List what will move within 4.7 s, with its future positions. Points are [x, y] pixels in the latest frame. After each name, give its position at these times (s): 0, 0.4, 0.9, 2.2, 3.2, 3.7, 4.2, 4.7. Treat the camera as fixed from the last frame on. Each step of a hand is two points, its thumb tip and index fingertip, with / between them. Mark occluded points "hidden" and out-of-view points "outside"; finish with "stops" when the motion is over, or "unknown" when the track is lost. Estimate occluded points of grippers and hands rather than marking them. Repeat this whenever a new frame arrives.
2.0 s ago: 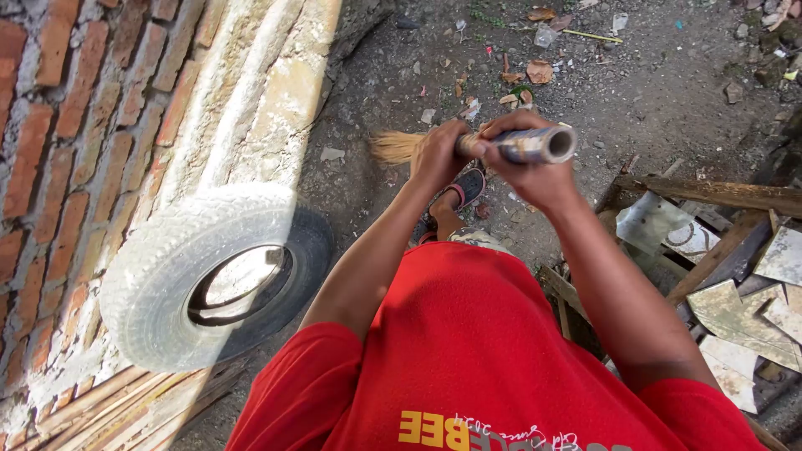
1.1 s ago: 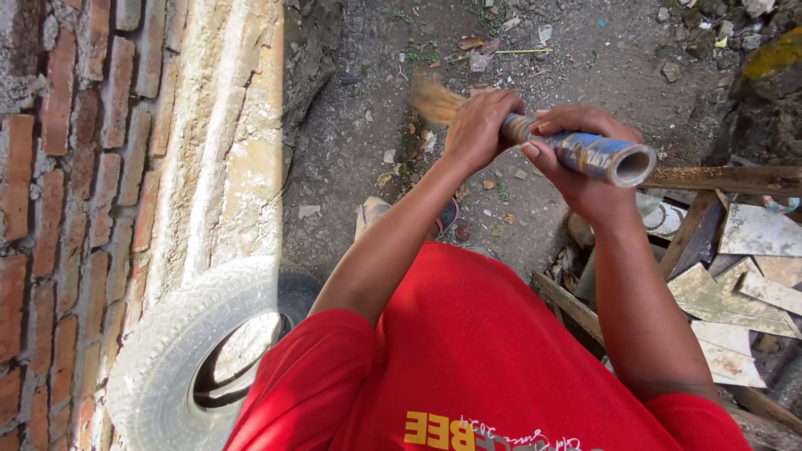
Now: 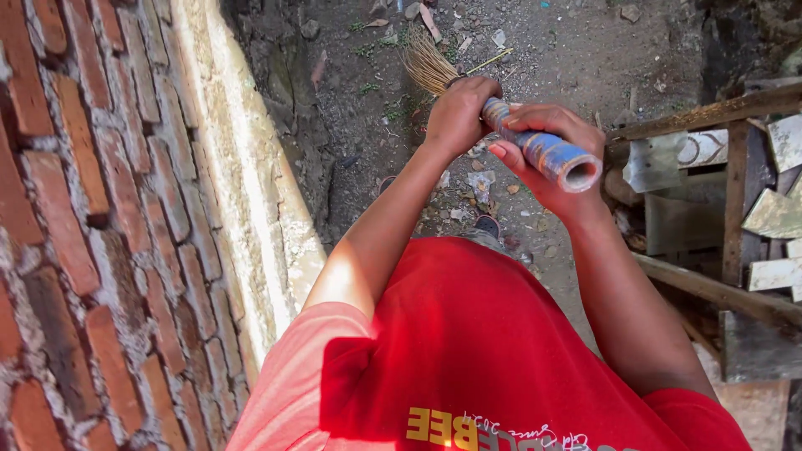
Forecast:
straw broom with blue handle: [499, 115] [486, 136] [520, 218] [461, 408] [474, 420] [497, 366] [514, 217] [534, 294]
left hand: [495, 121]/[496, 96] [486, 154]/[493, 130] [510, 238]/[518, 220] [448, 389]/[465, 388] [460, 401]/[477, 393] [484, 349]/[496, 345] [491, 209]/[504, 201] [508, 284]/[525, 278]
right hand: [491, 148]/[516, 126] [487, 143]/[513, 140] [529, 214]/[550, 218] [467, 427]/[474, 436] outside [500, 384]/[514, 395] [525, 266]/[538, 268] [543, 322]/[561, 329]

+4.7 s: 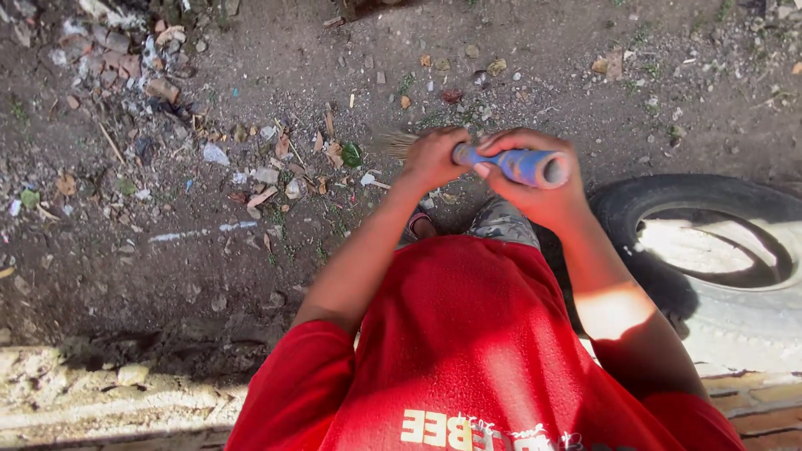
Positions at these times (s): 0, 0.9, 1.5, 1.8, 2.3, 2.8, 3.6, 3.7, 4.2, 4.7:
straw broom with blue handle: [469, 154] [656, 69] [510, 80] [552, 68] [662, 18] [552, 36] [352, 41] [379, 26] outside [320, 67]
left hand: [470, 163]/[463, 145] [645, 97]/[654, 69] [502, 101]/[493, 86] [539, 94]/[528, 76] [640, 50]/[640, 29] [535, 59]/[539, 40] [364, 68]/[357, 48] [390, 55]/[384, 35] [443, 18]/outside [352, 82]/[332, 71]
right hand: [482, 171]/[488, 154] [684, 69]/[696, 57] [554, 62]/[558, 52] [606, 47]/[619, 30] outside [558, 27]/[562, 6] [374, 39]/[365, 17] [397, 25]/outside [417, 12]/outside [321, 73]/[311, 57]

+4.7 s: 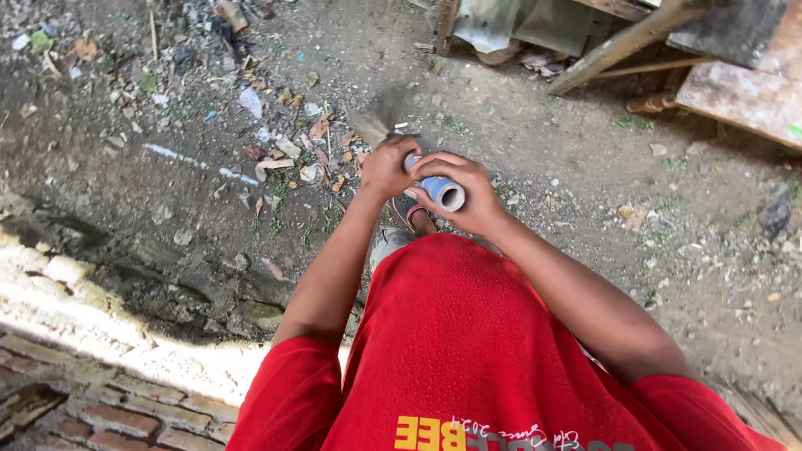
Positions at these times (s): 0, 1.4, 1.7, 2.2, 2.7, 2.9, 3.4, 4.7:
straw broom with blue handle: [412, 163] [439, 137] [416, 152] [515, 196] [486, 194] [443, 181] [299, 137] [240, 93]
left hand: [428, 171]/[416, 152] [441, 142]/[443, 126] [424, 157]/[414, 137] [513, 191]/[509, 169] [499, 196]/[500, 182] [445, 189]/[451, 169] [313, 145]/[307, 127] [258, 97]/[257, 85]
right hand: [416, 194]/[416, 179] [424, 181]/[435, 160] [424, 181]/[429, 161] [500, 215]/[518, 198] [468, 210]/[493, 196] [417, 197]/[433, 181] [299, 160]/[300, 142] [212, 122]/[209, 100]

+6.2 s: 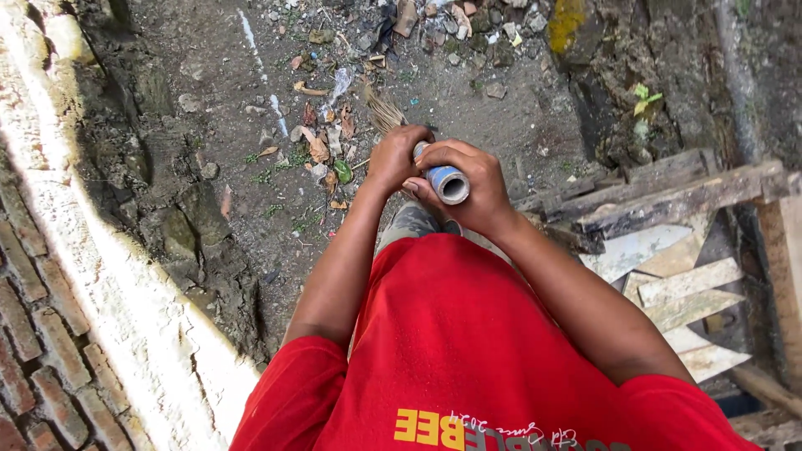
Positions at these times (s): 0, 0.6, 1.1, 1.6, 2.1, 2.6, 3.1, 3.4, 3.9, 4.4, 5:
straw broom with blue handle: [421, 150] [347, 23] [334, 14] [337, 24] outside outside outside [359, 78] outside outside [303, 159]
left hand: [425, 162]/[429, 144] [359, 40]/[356, 23] [355, 38]/[348, 21] [360, 56]/[346, 43] outside outside [369, 35]/[346, 21] [374, 97]/[359, 98] outside outside [324, 165]/[310, 170]
right hand: [408, 186]/[422, 169] [326, 33]/[334, 2] [315, 17]/outside [312, 4]/outside outside outside outside [365, 39]/[350, 39] outside outside [291, 142]/[279, 142]

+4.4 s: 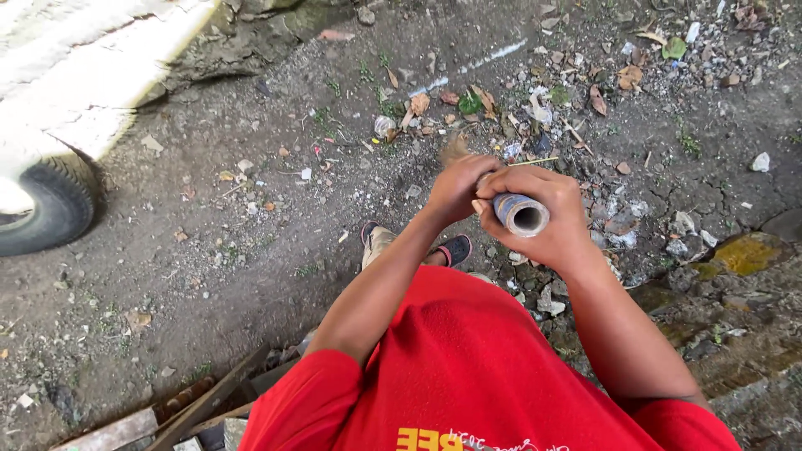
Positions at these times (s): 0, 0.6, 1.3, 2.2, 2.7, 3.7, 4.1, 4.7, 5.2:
straw broom with blue handle: [491, 188] [330, 160] [461, 87] [345, 107] [407, 75] [331, 65] [331, 87] [490, 82] [572, 53]
left hand: [498, 194]/[498, 174] [341, 170]/[335, 157] [478, 103]/[476, 90] [362, 130]/[351, 114] [420, 94]/[416, 79] [353, 92]/[343, 69] [344, 112]/[335, 95] [499, 100]/[497, 79] [556, 78]/[558, 62]
right hand: [481, 208]/[489, 193] [324, 164]/[323, 153] [444, 83]/[448, 70] [345, 102]/[346, 87] [398, 71]/[404, 55] [321, 61]/[322, 44] [323, 83]/[323, 65] [479, 72]/[487, 59] [586, 41]/[601, 22]

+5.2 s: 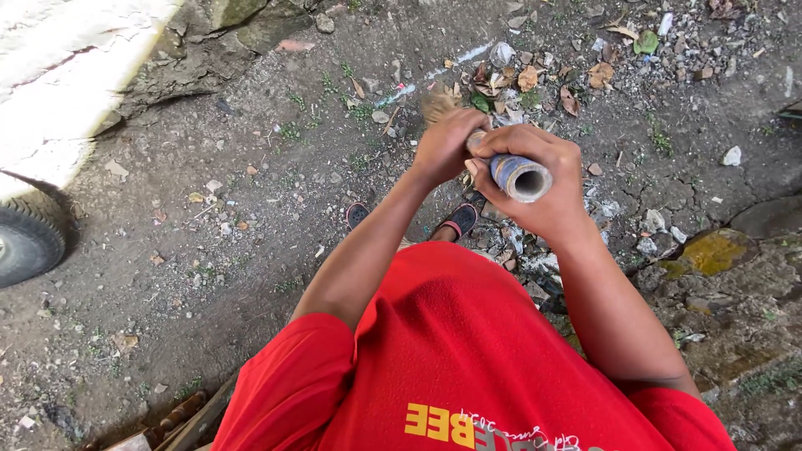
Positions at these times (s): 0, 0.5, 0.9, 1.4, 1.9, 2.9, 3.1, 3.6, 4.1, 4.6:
straw broom with blue handle: [481, 144] [419, 162] [488, 162] [611, 126] [506, 147] [601, 112] [606, 112] [489, 118] [557, 41] outside
left hand: [482, 145]/[483, 131] [420, 172]/[413, 155] [486, 170]/[481, 152] [603, 131]/[611, 117] [495, 162]/[497, 139] [589, 117]/[598, 102] [591, 118]/[598, 101] [476, 133]/[475, 114] [546, 71]/[548, 46] [631, 1]/outside
right hand: [473, 166]/[484, 152] [437, 177]/[438, 163] [503, 173]/[506, 161] [591, 159]/[608, 151] [534, 163]/[542, 150] [597, 140]/[612, 126] [616, 137]/[635, 125] [516, 130]/[523, 117] [587, 20]/[604, 15] outside

